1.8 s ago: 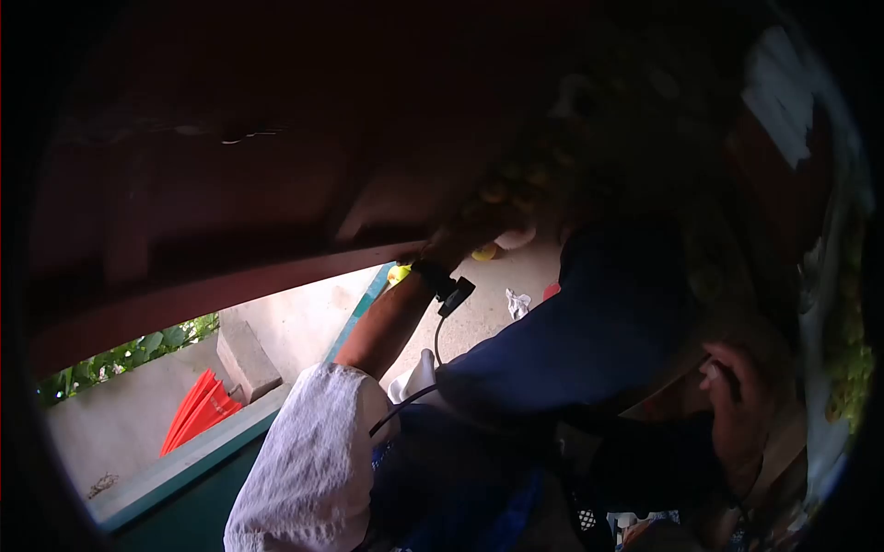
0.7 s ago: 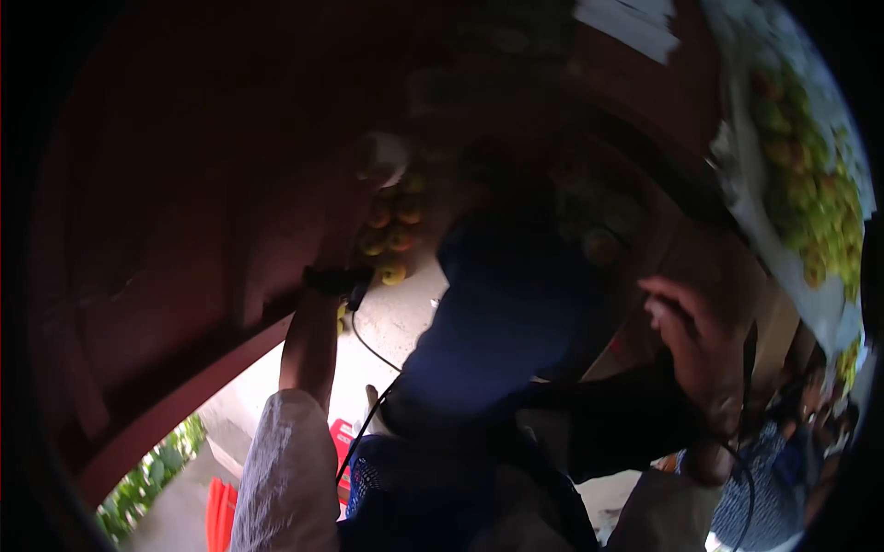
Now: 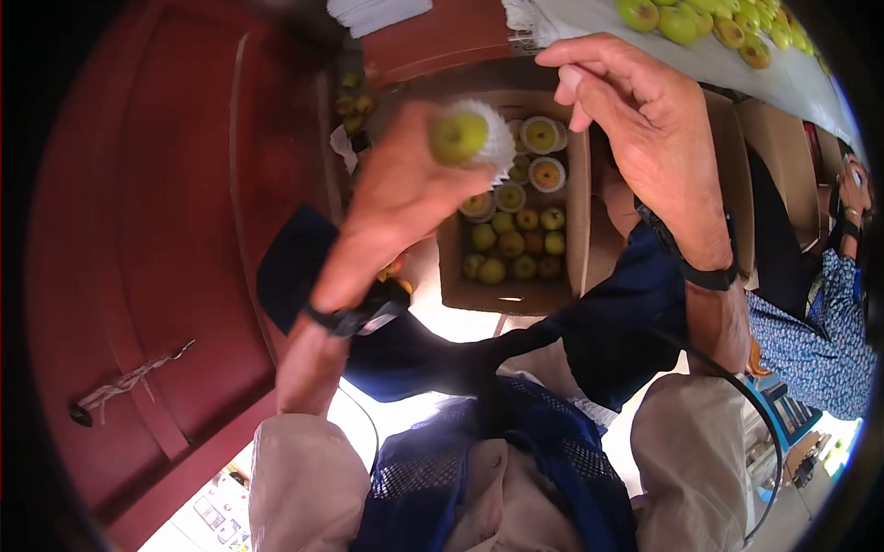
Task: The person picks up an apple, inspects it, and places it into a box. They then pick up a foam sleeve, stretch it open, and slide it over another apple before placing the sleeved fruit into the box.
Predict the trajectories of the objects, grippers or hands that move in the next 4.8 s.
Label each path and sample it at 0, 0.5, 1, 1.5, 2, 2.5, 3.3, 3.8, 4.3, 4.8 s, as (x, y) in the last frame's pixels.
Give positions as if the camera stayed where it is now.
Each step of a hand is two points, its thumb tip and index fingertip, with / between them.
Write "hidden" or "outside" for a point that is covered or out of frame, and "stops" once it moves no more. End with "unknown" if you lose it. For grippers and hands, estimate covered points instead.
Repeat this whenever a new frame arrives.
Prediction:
green apple in white foam sleeve: (468, 141) (512, 187) (511, 178) stops
green apple with brown blemish: (637, 14) (637, 14) (637, 14) (637, 14) (637, 14) (637, 14) (637, 14) (632, 13) (621, 8) outside
left hand: (484, 171)/(445, 121) (519, 210)/(509, 180) (507, 195)/(510, 169) (502, 179)/(506, 160) (509, 198)/(513, 186) (590, 192)/(575, 188) outside outside outside outside
right hand: (577, 82)/(548, 63) (639, 78)/(611, 53) (638, 81)/(613, 60) (617, 80)/(599, 62) (623, 91)/(604, 65) (615, 94)/(603, 76) (671, 14)/outside (633, 28)/(645, 1) (623, 28)/outside (567, 13)/outside

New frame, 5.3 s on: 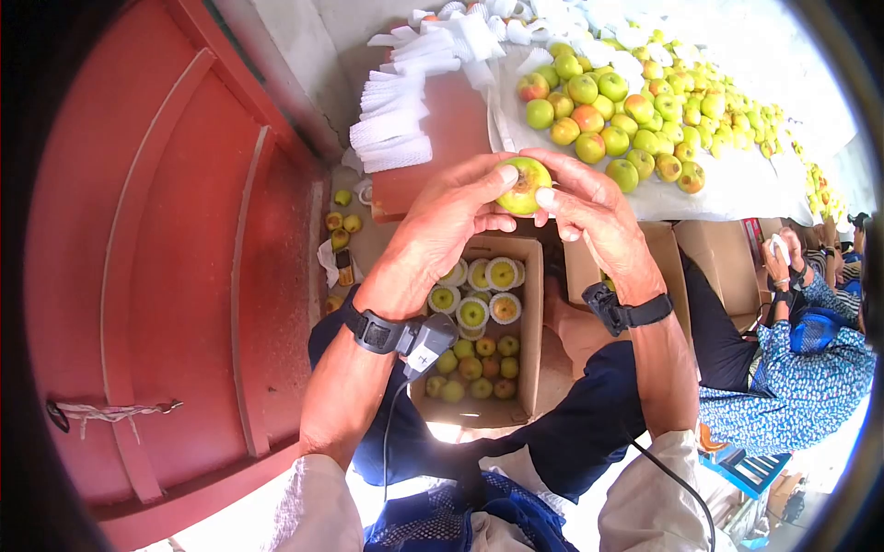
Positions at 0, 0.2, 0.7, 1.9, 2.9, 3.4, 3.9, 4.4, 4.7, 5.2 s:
green apple with brown blemish: (524, 185) (523, 187) (528, 172) (538, 165) (549, 160) (539, 158) (537, 162) (537, 173) (544, 173) (535, 174)
left hand: (510, 170)/(525, 165) (511, 170)/(525, 167) (538, 196)/(529, 154) (530, 188)/(526, 157) (536, 191)/(533, 143) (535, 195)/(525, 131) (545, 194)/(525, 139) (538, 201)/(531, 141) unknown
right hand: (544, 194)/(528, 161) (545, 193)/(528, 163) (551, 189)/(534, 151) (566, 171)/(539, 171) (548, 179)/(544, 145) (546, 178)/(541, 143) (548, 182)/(545, 140) (561, 175)/(546, 146) (567, 173)/(554, 146) (569, 170)/(550, 146)

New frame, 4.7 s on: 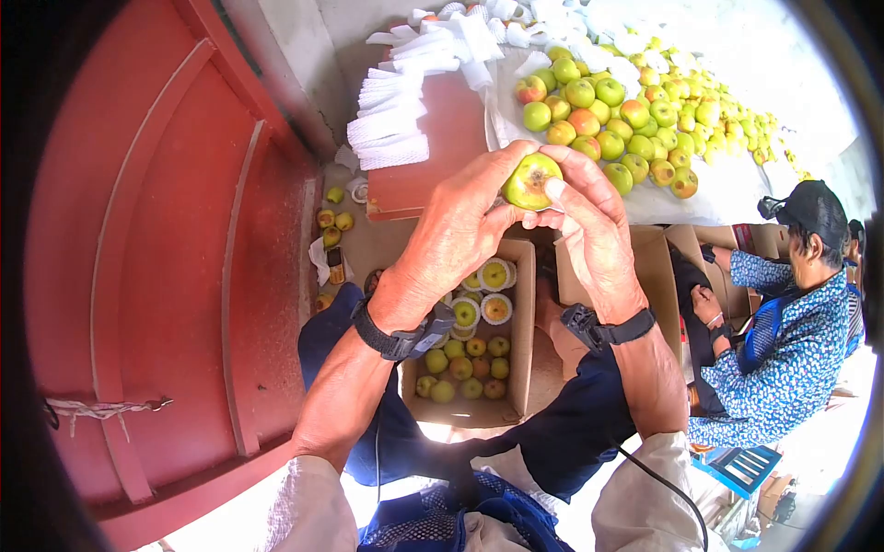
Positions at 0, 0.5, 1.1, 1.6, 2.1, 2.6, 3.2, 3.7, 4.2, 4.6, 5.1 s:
right hand: (557, 182)/(545, 154) (560, 179)/(542, 154) (572, 176)/(548, 153) (572, 166)/(555, 156) (626, 189)/(630, 158) (602, 191)/(612, 154) (510, 189)/(522, 166) (472, 195)/(478, 178) (458, 194)/(461, 180) (456, 194)/(455, 181) (485, 179)/(465, 176)

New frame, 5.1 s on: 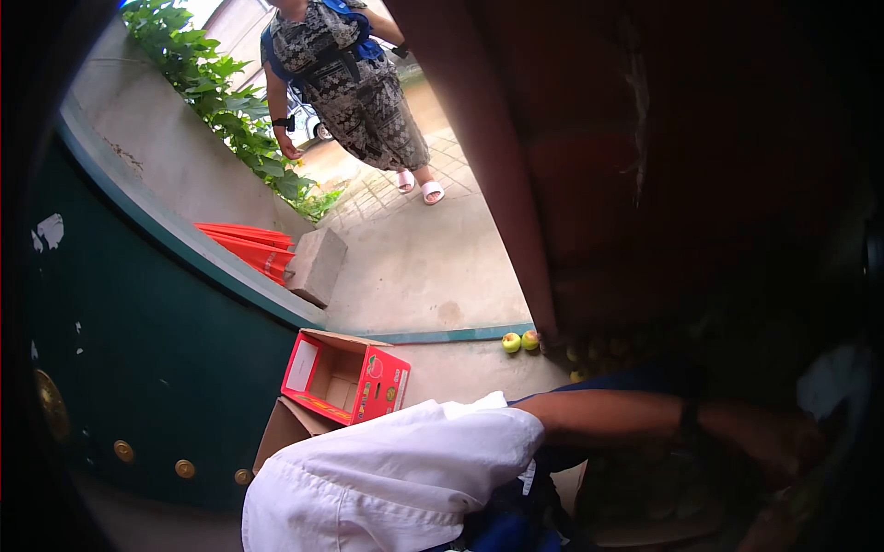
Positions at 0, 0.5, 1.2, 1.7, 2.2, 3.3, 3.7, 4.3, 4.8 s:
green apple with brown blemish: hidden (799, 506) (710, 490) (699, 484) (706, 497) (702, 504) (701, 503) (704, 497) (710, 494)
left hand: (789, 476)/(806, 463) (731, 353)/(726, 364) (720, 332)/(719, 348) (723, 333)/(724, 351) (733, 351)/(732, 362) (735, 366)/(733, 376) (736, 370)/(733, 385) (740, 389)/(736, 401) (744, 406)/(740, 424)

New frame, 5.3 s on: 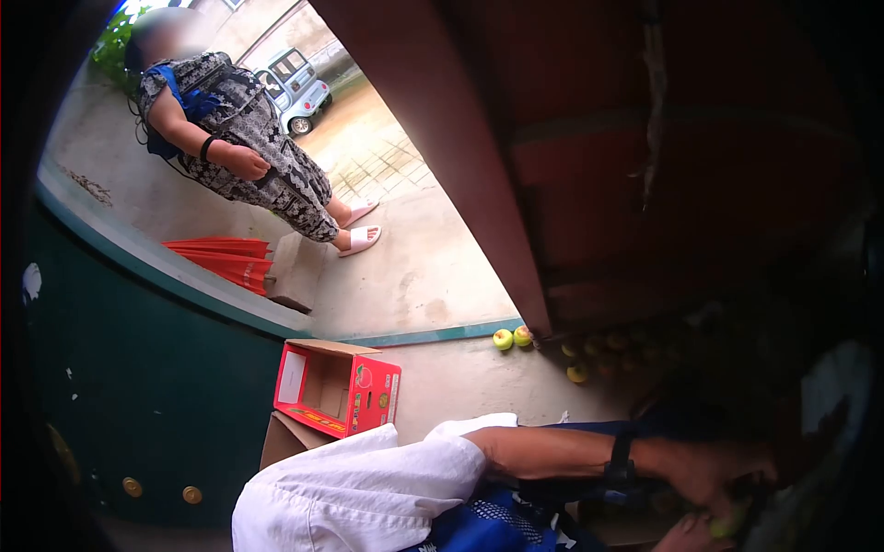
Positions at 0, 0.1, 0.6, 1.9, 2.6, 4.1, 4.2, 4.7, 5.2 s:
green apple with brown blemish: (727, 520) (731, 520) (722, 528) (565, 375) (553, 362) (553, 362) hidden hidden hidden
left hand: (718, 522)/(760, 481) (704, 534)/(758, 494) (687, 544)/(734, 520) (575, 385)/(584, 357) (562, 372)/(552, 352) (545, 398)/(543, 405) (556, 401)/(554, 407) (715, 424)/(707, 418) unknown
right hand: (732, 528)/(733, 492) (725, 519)/(731, 490) (709, 502)/(737, 497) outside/(731, 547) outside/(733, 537) outside/(722, 535) (707, 551)/(722, 535) unknown

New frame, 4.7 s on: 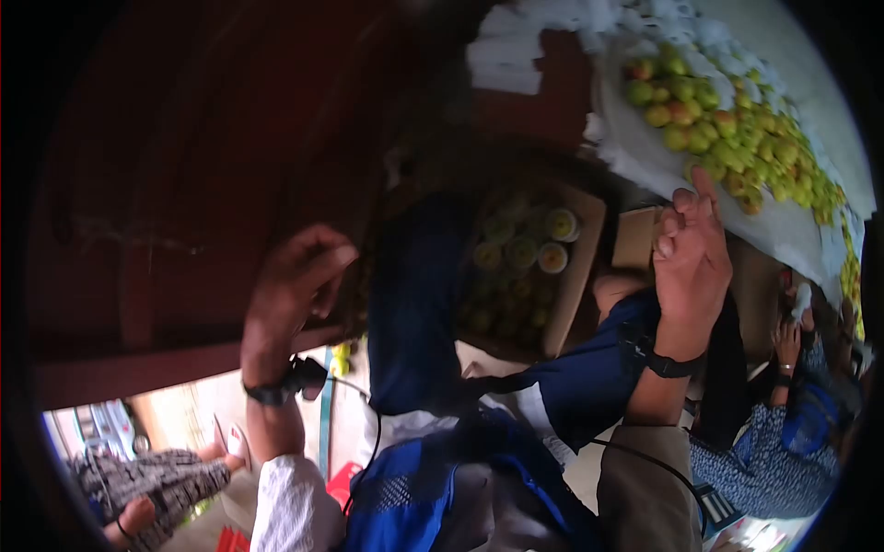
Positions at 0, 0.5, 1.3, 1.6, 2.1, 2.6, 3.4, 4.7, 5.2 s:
white foam net sleeve: hidden hidden hidden hidden hidden hidden hidden (569, 58) (571, 77)
left hand: (349, 251)/(350, 255) outside/(612, 15) (565, 25)/(587, 37) (589, 25)/(611, 38) outside/(497, 2) (429, 6)/(454, 8) (442, 6)/(472, 11) (539, 67)/(548, 70) (554, 73)/(557, 61)
right hand: (709, 206)/(690, 169) (773, 187)/(763, 158) (744, 260)/(735, 250) (723, 285)/(719, 276) (701, 114)/(692, 101) (598, 66)/(598, 60) (614, 52)/(614, 54) (583, 104)/(576, 77) (593, 89)/(586, 71)

